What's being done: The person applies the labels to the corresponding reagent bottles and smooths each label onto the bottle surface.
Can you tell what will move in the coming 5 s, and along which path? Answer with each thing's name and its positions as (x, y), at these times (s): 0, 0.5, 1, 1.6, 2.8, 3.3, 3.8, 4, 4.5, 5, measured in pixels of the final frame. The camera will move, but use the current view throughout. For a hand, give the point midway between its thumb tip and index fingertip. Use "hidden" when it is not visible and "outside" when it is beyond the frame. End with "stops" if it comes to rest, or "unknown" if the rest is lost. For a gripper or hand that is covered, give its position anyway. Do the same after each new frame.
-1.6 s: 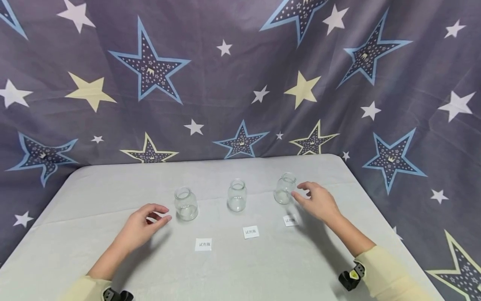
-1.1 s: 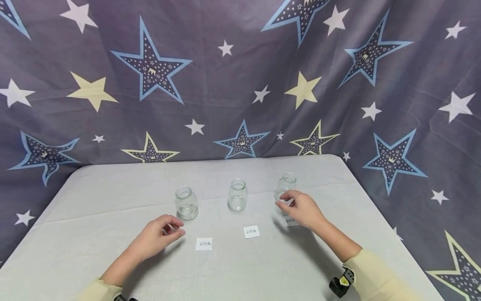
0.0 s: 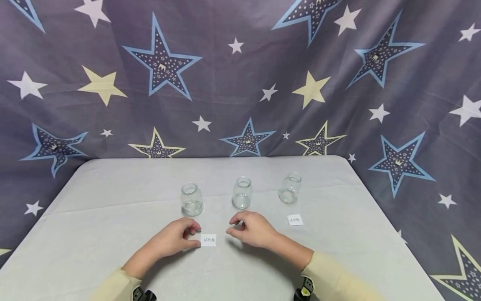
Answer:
white printed label: (208, 240) (208, 240) (208, 240) (209, 235) (211, 227) (211, 229) (211, 229) (212, 229) (215, 227) (217, 225)
left hand: (196, 236) (196, 238) (197, 238) (197, 236) (201, 232) (205, 230) stops
right hand: (225, 227) (209, 236) (205, 241) (206, 236) (208, 229) (206, 230) (208, 229) (210, 229) (215, 225) (218, 224)

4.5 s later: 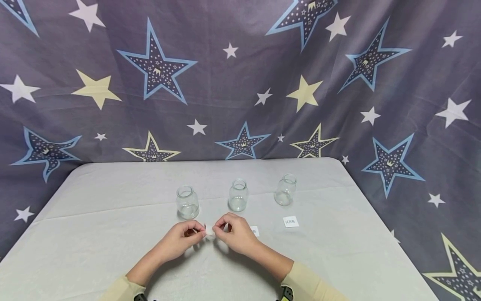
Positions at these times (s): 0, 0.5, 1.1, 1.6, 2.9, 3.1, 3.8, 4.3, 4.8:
white printed label: (211, 229) (213, 227) (216, 223) (220, 221) (223, 220) (223, 220) (222, 222) (218, 223) (216, 222)
white label backing paper: hidden (210, 232) (210, 230) hidden (201, 238) stops
right hand: (211, 228) (214, 227) (218, 224) (224, 220) (227, 218) (227, 218) (226, 220) (221, 221) (219, 220)

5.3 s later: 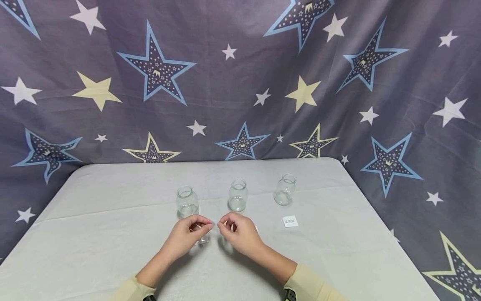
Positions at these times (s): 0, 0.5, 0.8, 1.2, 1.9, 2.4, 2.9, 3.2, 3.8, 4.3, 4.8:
white printed label: (215, 226) (213, 225) (214, 222) (213, 222) (208, 222) (199, 222) (193, 219) (191, 218) (189, 216) stops
left hand: (208, 225) (206, 222) (204, 223) (202, 222) (197, 223) (189, 224) (183, 221) (181, 220) (179, 217) stops
right hand: (215, 224) (211, 229) (210, 230) (210, 229) (211, 220) (204, 220) (197, 218) (196, 217) (193, 214) stops

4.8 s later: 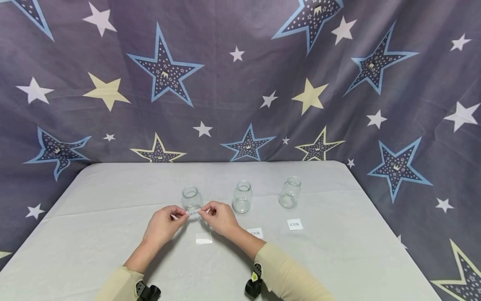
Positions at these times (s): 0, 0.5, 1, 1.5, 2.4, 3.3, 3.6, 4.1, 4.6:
left hand: (182, 215) (182, 214) (182, 215) (182, 215) (180, 204) (180, 207) (181, 208) (179, 204) (177, 205)
right hand: (196, 212) (196, 211) (198, 211) (194, 203) (192, 203) (195, 205) stops

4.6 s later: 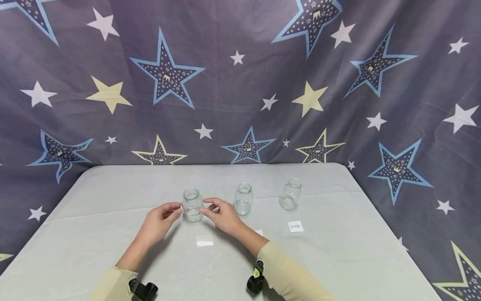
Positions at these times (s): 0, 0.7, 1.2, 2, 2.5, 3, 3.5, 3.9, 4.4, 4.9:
left hand: (178, 206) (190, 219) (207, 220) (233, 223) (244, 232) (245, 236) (245, 236) (243, 232) stops
right hand: (197, 204) (205, 214) (220, 219) (247, 221) (252, 230) (249, 234) (249, 236) (249, 232) (248, 228) (246, 227)

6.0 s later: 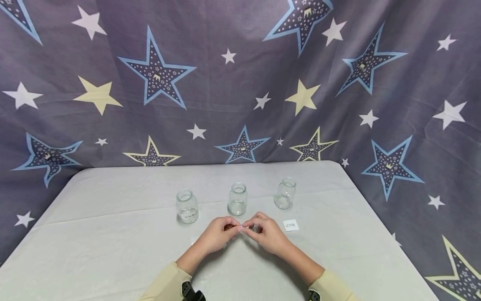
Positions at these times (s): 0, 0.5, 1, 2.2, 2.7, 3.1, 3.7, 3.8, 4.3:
white printed label: (244, 227) (244, 228) (243, 227) (245, 225) (246, 222) (247, 219) (249, 216) (249, 216) (253, 214)
right hand: (238, 228) (238, 228) (238, 228) (244, 222) (246, 219) (247, 217) (250, 216) (250, 215) (254, 213)

